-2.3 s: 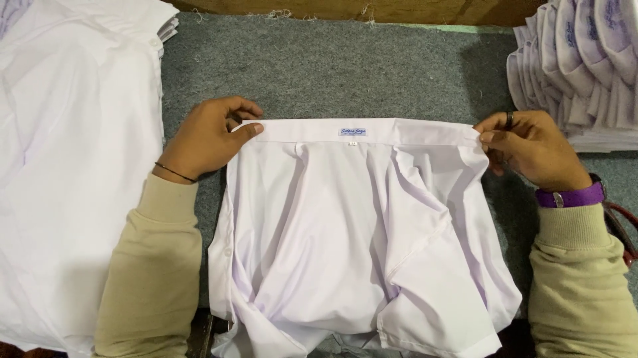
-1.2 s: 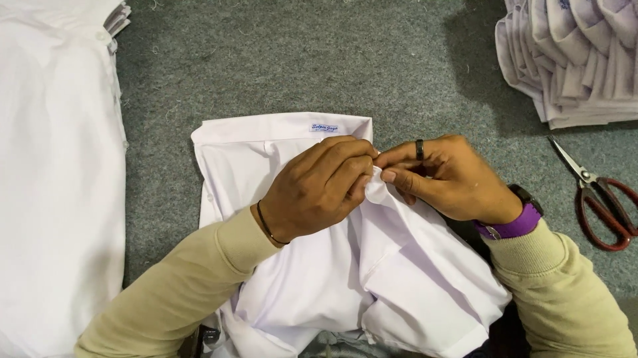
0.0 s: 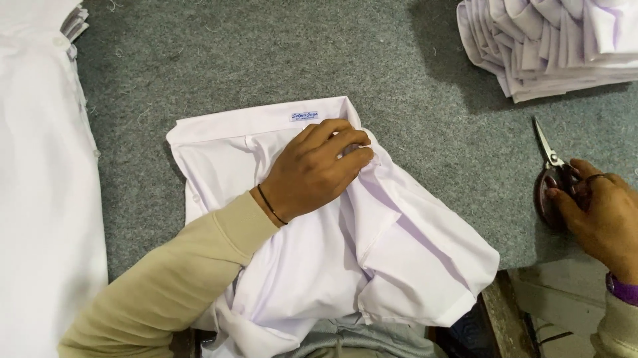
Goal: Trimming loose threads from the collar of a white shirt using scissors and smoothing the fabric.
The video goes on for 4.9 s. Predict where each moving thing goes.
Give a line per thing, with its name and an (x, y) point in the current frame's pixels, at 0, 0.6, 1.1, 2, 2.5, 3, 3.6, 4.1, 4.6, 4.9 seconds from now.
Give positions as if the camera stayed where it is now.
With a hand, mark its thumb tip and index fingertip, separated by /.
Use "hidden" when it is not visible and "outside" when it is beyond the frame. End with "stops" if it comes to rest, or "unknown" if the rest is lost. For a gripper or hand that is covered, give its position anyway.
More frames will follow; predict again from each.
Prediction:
red-handled scissors: (556, 174) (414, 242) (410, 229) (415, 217) (414, 217) (415, 215) (414, 212) (418, 214) (455, 209) (461, 202)
left hand: (361, 150)/(366, 155) (356, 153)/(361, 156) (364, 153)/(367, 158) (379, 142)/(383, 148) (378, 144)/(382, 147) (381, 143)/(383, 148) (381, 142)/(382, 148) (380, 137)/(382, 141) (386, 147)/(400, 134) (388, 144)/(395, 141)
right hand: (552, 191)/(571, 195) (426, 254)/(400, 231) (416, 236)/(396, 221) (421, 230)/(403, 213) (422, 228)/(403, 210) (423, 225)/(403, 211) (423, 223)/(401, 209) (421, 227)/(406, 205) (445, 231)/(461, 194) (449, 213)/(460, 185)

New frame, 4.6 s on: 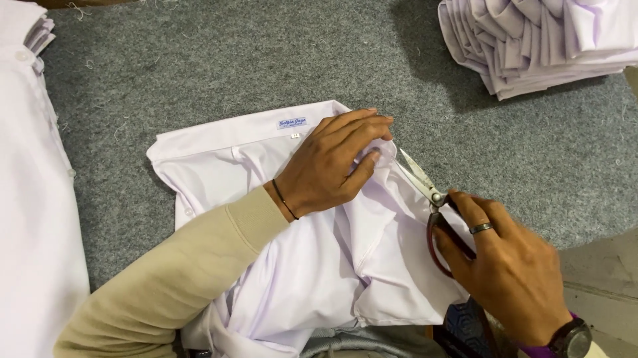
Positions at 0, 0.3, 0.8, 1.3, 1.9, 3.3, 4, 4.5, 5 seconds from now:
red-handled scissors: (447, 211) (453, 204) (452, 185) (432, 174) (425, 173) (480, 142) (488, 118) (355, 65) (343, 144)
left hand: (375, 151)/(389, 138) (377, 149)/(384, 145) (378, 145)/(378, 147) (375, 142)/(378, 146) (373, 141)/(381, 143) (317, 83)/(326, 88) (417, 181)/(376, 123) (323, 154)/(312, 145) (308, 161)/(326, 158)
right hand: (438, 232)/(452, 194) (441, 215)/(451, 186) (441, 194)/(448, 164) (423, 182)/(428, 152) (416, 183)/(423, 152) (472, 165)/(487, 120) (481, 137)/(491, 101) (341, 99)/(350, 42) (346, 162)/(336, 116)

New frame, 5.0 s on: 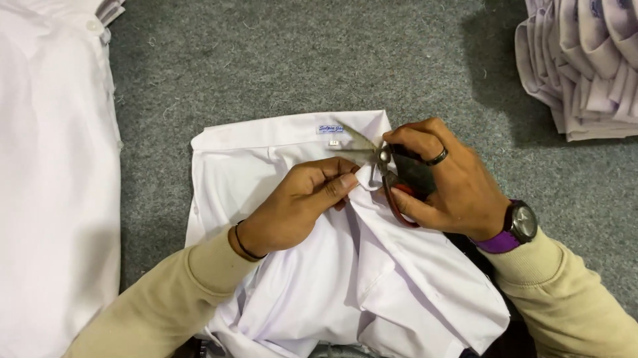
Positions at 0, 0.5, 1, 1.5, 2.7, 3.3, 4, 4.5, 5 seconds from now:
red-handled scissors: (393, 167) (387, 171) (452, 205) (467, 236) (473, 239) (452, 225) (445, 208) (437, 213) (434, 206)
left hand: (353, 178)/(370, 176) (358, 188)/(372, 194) (357, 187)/(361, 194) (359, 188)/(360, 196) (365, 192)/(366, 199) (359, 188)/(360, 198) (357, 181)/(357, 176) (354, 177)/(355, 173) (351, 176)/(344, 171)
right hand: (392, 185)/(391, 137) (378, 194)/(386, 145) (444, 241)/(425, 177) (479, 252)/(433, 238) (484, 248)/(434, 239) (471, 244)/(423, 228) (448, 228)/(425, 190) (441, 231)/(411, 203) (440, 225)/(403, 196)

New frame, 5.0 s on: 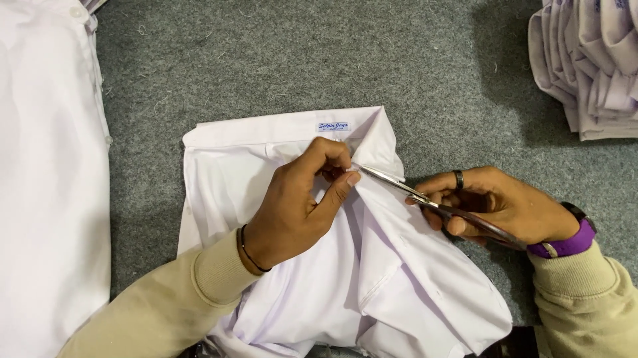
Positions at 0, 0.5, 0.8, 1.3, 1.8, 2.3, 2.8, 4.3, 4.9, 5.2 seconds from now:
red-handled scissors: (441, 208) (441, 209) (442, 210) (442, 211) (440, 213) (438, 216) (436, 218) (436, 204) (425, 200) (417, 202)
left hand: (353, 176)/(345, 171) (354, 176)/(358, 141) (346, 176)/(355, 176) (354, 175)/(360, 148) (357, 175)/(356, 146) (359, 185)/(362, 156) (358, 189)/(363, 160) (346, 172)/(352, 173) (351, 173)/(356, 179) (353, 175)/(354, 183)
right hand: (446, 228)/(407, 196) (440, 227)/(408, 200) (450, 219)/(409, 210) (455, 213)/(411, 214) (455, 211)/(405, 215) (449, 213)/(408, 226) (451, 214)/(406, 237) (433, 224)/(422, 181) (411, 210)/(410, 171) (398, 212)/(402, 173)

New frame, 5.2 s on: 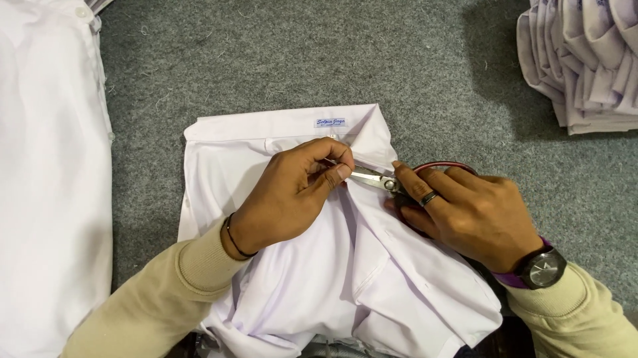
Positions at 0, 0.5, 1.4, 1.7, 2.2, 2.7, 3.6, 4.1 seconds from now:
red-handled scissors: (408, 189) (402, 192) (456, 200) (502, 117) (518, 121) (518, 121) (518, 121) (505, 116)
left hand: (348, 167)/(349, 175) (345, 173)/(347, 178) (227, 78)/(231, 78) (126, 79)/(116, 43) (296, 140)/(297, 105) (373, 193)/(365, 149) (356, 178)/(374, 172) (354, 173)/(357, 166)
right hand: (392, 203)/(395, 166) (382, 205)/(390, 171) (445, 217)/(440, 171) (485, 131)/(518, 92) (446, 139)/(453, 125) (376, 187)/(388, 172) (423, 171)/(429, 174) (494, 138)/(516, 101)

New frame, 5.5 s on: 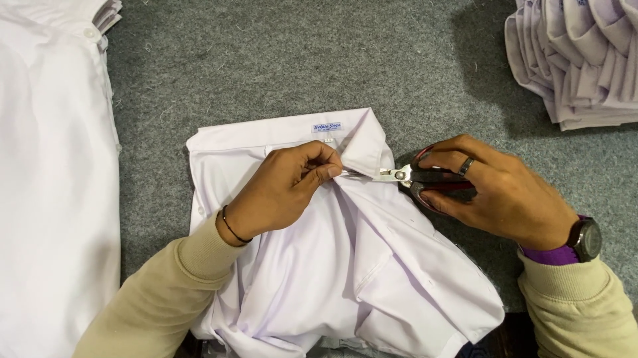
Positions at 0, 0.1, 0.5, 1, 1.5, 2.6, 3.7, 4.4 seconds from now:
red-handled scissors: (416, 176) (414, 177) (411, 177) (404, 177) (401, 180) (415, 185) (426, 184) (414, 176)
left hand: (333, 165)/(335, 177) (333, 163)/(335, 177) (335, 182)/(342, 179) (334, 172)/(334, 178) (325, 177)/(333, 181) (334, 161)/(335, 157) (330, 170)/(334, 178) (332, 173)/(337, 167)
right hand: (424, 195)/(419, 162) (422, 196)/(419, 163) (420, 194)/(416, 161) (409, 192)/(407, 163) (398, 193)/(399, 165) (419, 205)/(422, 172) (436, 205)/(432, 172) (424, 190)/(419, 162)

